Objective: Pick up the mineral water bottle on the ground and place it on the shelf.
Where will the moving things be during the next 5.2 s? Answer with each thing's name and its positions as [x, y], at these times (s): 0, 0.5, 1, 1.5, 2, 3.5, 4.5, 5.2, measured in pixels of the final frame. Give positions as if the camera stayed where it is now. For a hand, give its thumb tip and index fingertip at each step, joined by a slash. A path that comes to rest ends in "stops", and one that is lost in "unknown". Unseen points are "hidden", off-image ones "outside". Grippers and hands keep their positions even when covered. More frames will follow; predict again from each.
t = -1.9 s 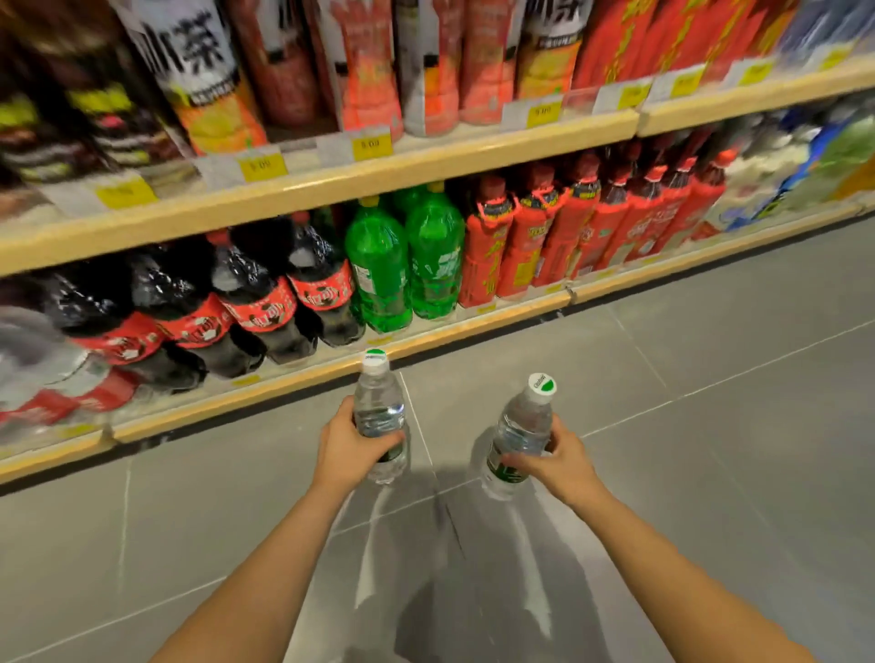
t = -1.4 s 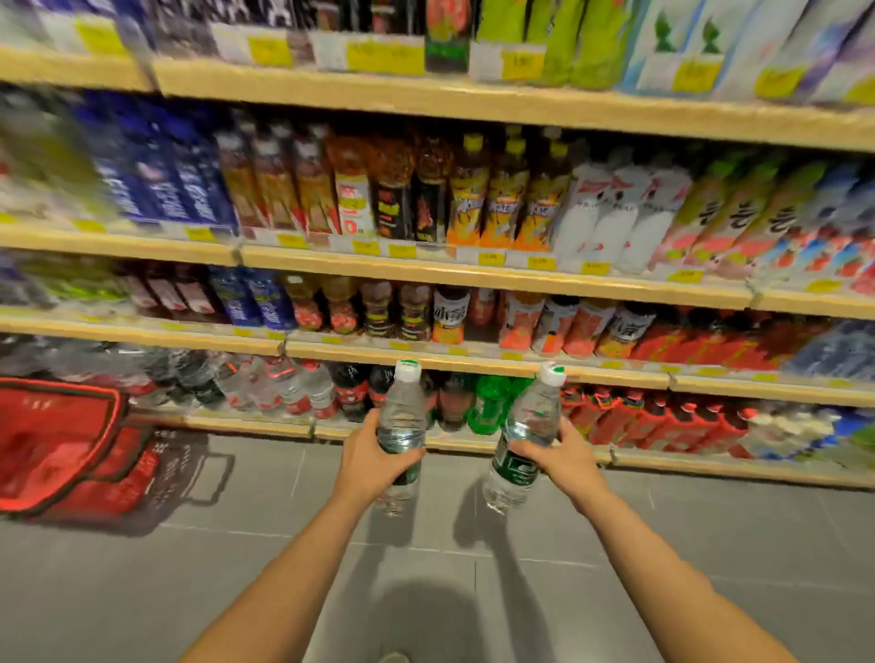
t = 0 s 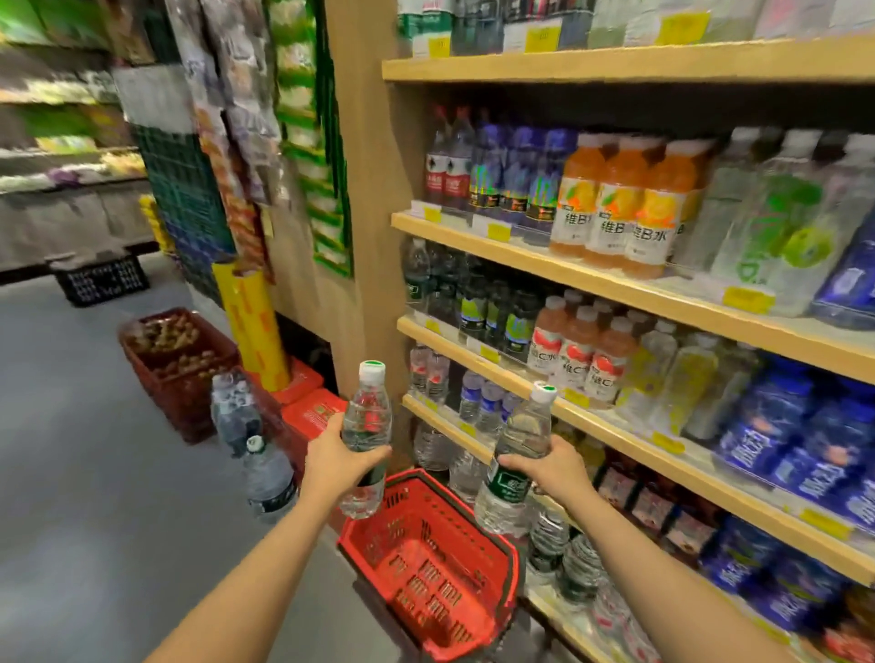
clear water bottle with green label: [365, 442] [338, 335] [327, 300] [330, 311] [331, 313] [420, 293] [449, 290] [448, 287]
clear water bottle with green label: [517, 458] [436, 336] [420, 276] [431, 276] stops
left hand: [391, 447]/[364, 420] [352, 331]/[334, 318] [332, 304]/[325, 288] [337, 315]/[329, 298] [338, 316]/[331, 298] [402, 322]/[409, 304] [406, 327]/[415, 308] [412, 322]/[421, 302]
right hand: [496, 451]/[521, 436] [416, 331]/[445, 325] [402, 275]/[429, 271] [416, 274]/[422, 293] [420, 289]/[430, 295] [390, 280]/[422, 267] [435, 283]/[447, 288] [434, 280]/[463, 269]

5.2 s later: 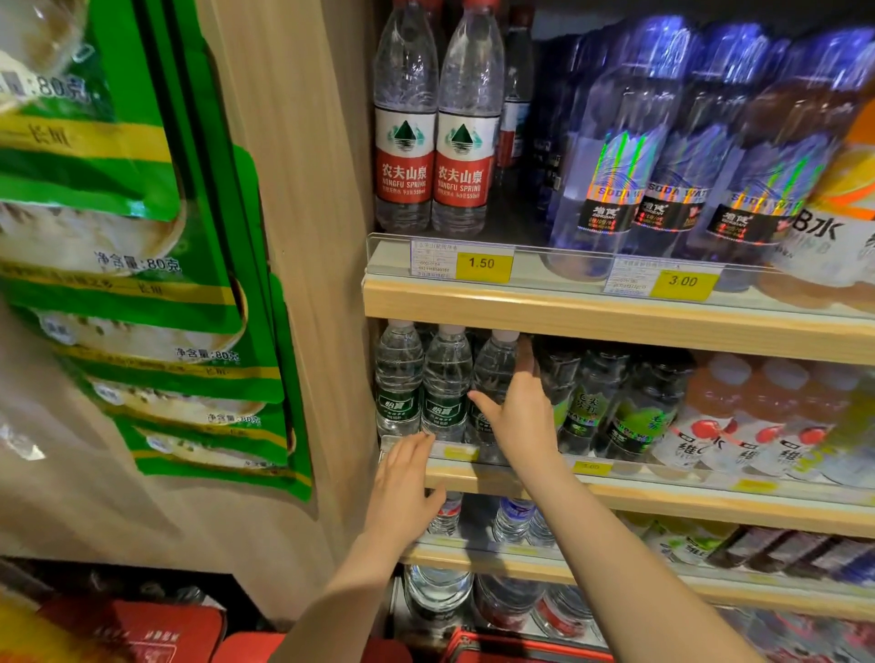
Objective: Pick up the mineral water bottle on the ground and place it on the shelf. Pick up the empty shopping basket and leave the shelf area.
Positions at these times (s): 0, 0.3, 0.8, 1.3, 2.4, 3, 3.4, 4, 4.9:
red plastic shopping basket: [526, 651] [526, 651] [526, 651] [526, 651] [526, 651] outside outside outside hidden
left hand: [442, 476]/[432, 424] [437, 481]/[431, 431] [451, 464]/[442, 418] [507, 572]/[495, 530] outside outside outside outside outside
right hand: [475, 387]/[521, 347] [486, 379]/[519, 326] [492, 387]/[525, 347] [666, 582]/[663, 545] outside outside outside outside unknown

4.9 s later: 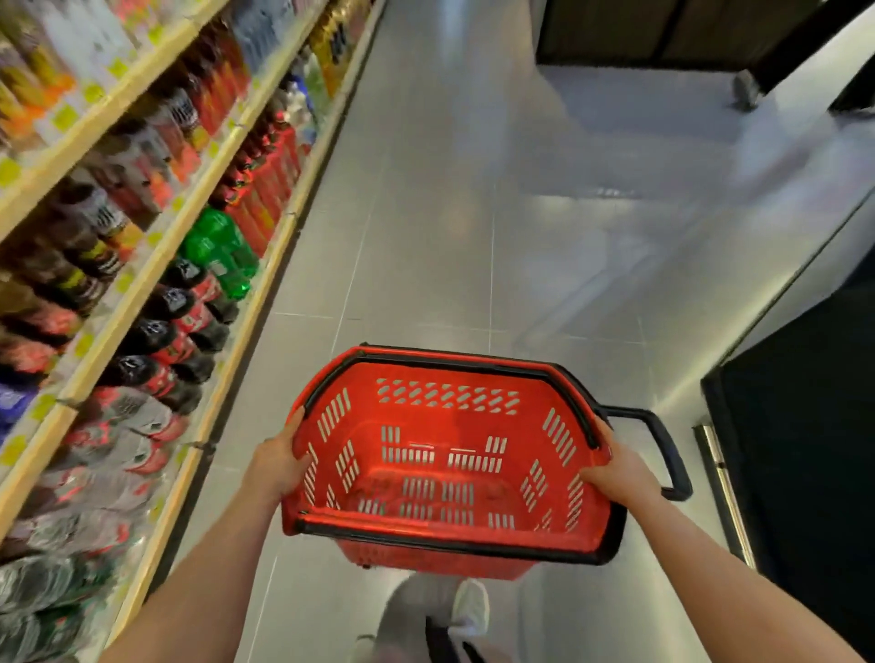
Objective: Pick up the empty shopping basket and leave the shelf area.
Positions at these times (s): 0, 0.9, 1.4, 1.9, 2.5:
red plastic shopping basket: [448, 461] [624, 217] [696, 178] [703, 186] [691, 219]
left hand: [311, 453]/[297, 403] [522, 216]/[529, 187] [617, 171]/[635, 149] [657, 177]/[682, 169] [655, 213]/[676, 204]
right hand: [578, 473]/[587, 413] [683, 294]/[718, 276] [716, 268]/[753, 268] [689, 263]/[726, 276] [675, 284]/[709, 299]

